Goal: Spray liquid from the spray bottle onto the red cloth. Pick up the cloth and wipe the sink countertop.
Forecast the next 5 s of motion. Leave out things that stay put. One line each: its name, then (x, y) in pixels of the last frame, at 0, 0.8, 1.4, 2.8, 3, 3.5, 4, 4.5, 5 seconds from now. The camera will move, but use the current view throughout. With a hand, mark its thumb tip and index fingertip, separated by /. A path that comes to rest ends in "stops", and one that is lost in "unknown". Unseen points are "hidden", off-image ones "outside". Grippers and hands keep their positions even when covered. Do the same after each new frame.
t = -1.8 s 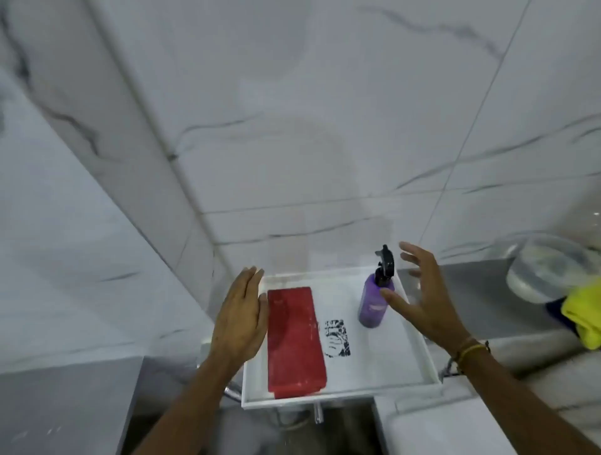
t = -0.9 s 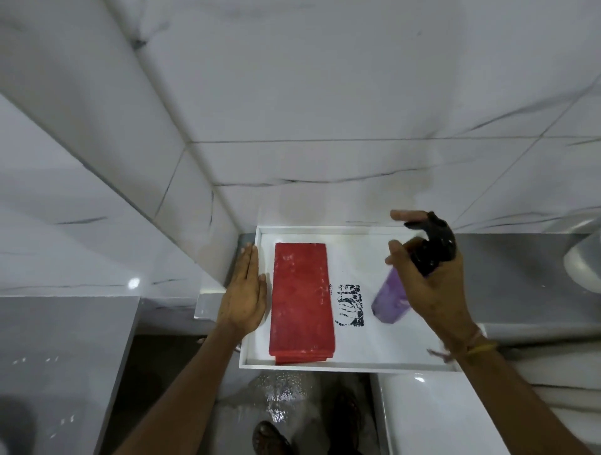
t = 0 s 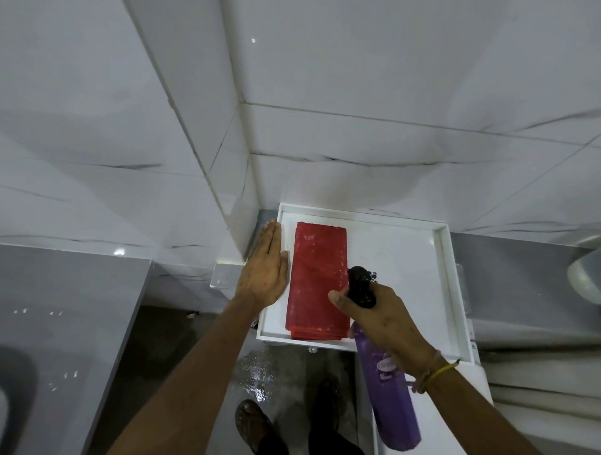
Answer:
purple spray bottle: (383, 371) (385, 379) (382, 387) (433, 255) (433, 254) (442, 253) (442, 253) (442, 253) hidden
red cloth: (318, 281) (318, 281) (318, 281) (318, 281) (318, 281) (322, 283) (321, 283) (307, 285) (166, 316)
left hand: (286, 250)/(275, 222) (286, 251)/(275, 224) (286, 251)/(274, 224) (289, 255)/(275, 226) (292, 253)/(277, 226) (305, 262)/(294, 254) (310, 258)/(307, 261) (270, 274)/(268, 258) outside
right hand: (330, 288)/(340, 303) (331, 294)/(344, 310) (324, 301)/(334, 318) (431, 214)/(450, 196) (425, 223)/(454, 202) (381, 311)/(399, 301) (328, 251)/(326, 261) (314, 255)/(296, 254) (157, 280)/(146, 277)

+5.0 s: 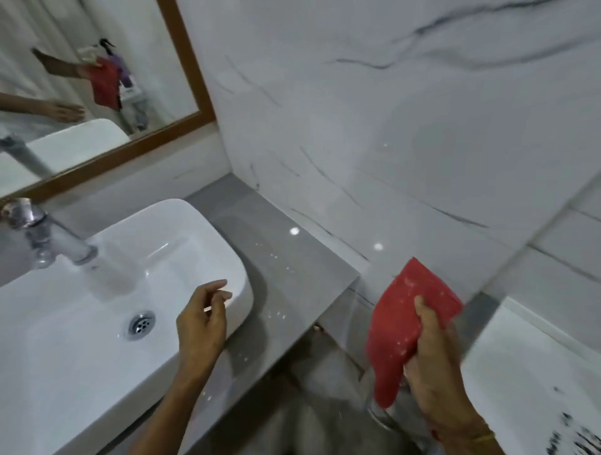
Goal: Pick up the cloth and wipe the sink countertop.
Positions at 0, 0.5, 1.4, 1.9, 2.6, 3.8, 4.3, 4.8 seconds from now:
red cloth: (404, 324) (306, 255) (265, 265) (277, 259) (288, 310) (276, 263) (263, 341) (214, 379)
left hand: (219, 294)/(226, 283) (220, 240)/(205, 232) (216, 229)/(193, 213) (218, 229)/(195, 212) (217, 229)/(195, 212) (217, 228)/(194, 210) (220, 263)/(208, 241) (210, 385)/(204, 363)
right hand: (417, 295)/(409, 288) (291, 229)/(303, 214) (244, 265)/(249, 241) (258, 257)/(260, 235) (277, 319)/(278, 288) (258, 262)/(258, 238) (235, 367)/(245, 326) (235, 358)/(230, 343)

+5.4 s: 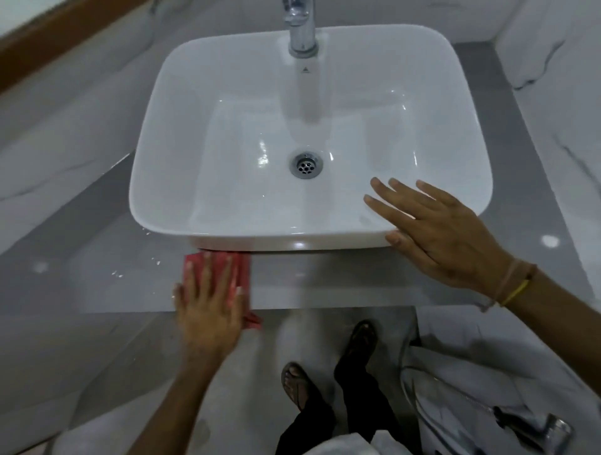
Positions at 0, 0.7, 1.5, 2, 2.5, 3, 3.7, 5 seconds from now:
red cloth: (220, 286) (188, 289) (117, 242) (121, 285) (48, 290) (144, 292) (135, 252) (253, 323)
left hand: (238, 289)/(225, 261) (206, 275)/(180, 252) (133, 208)/(117, 189) (132, 270)/(118, 243) (55, 267)/(42, 247) (168, 267)/(147, 242) (157, 220)/(139, 201) (257, 309)/(251, 267)
right hand: (386, 231)/(368, 197) (240, 244)/(192, 225) (244, 241)/(189, 222) (235, 242)/(193, 223) (220, 235)/(188, 220) (241, 242)/(188, 223) (236, 239)/(189, 221) (186, 281)/(216, 259)

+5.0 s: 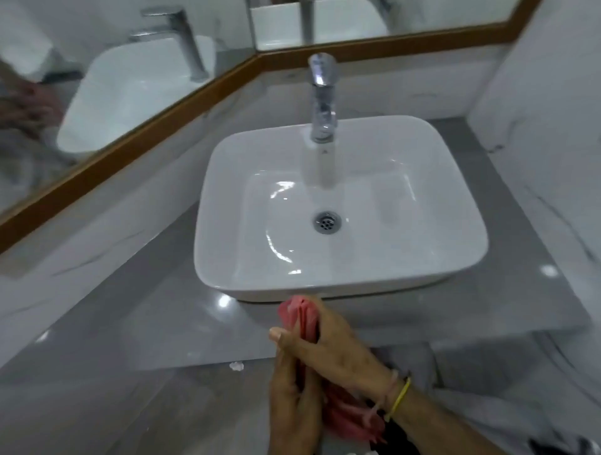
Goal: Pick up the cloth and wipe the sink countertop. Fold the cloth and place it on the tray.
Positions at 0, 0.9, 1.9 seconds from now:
red cloth: (319, 366) outside outside
left hand: (317, 354)/(314, 318) outside outside

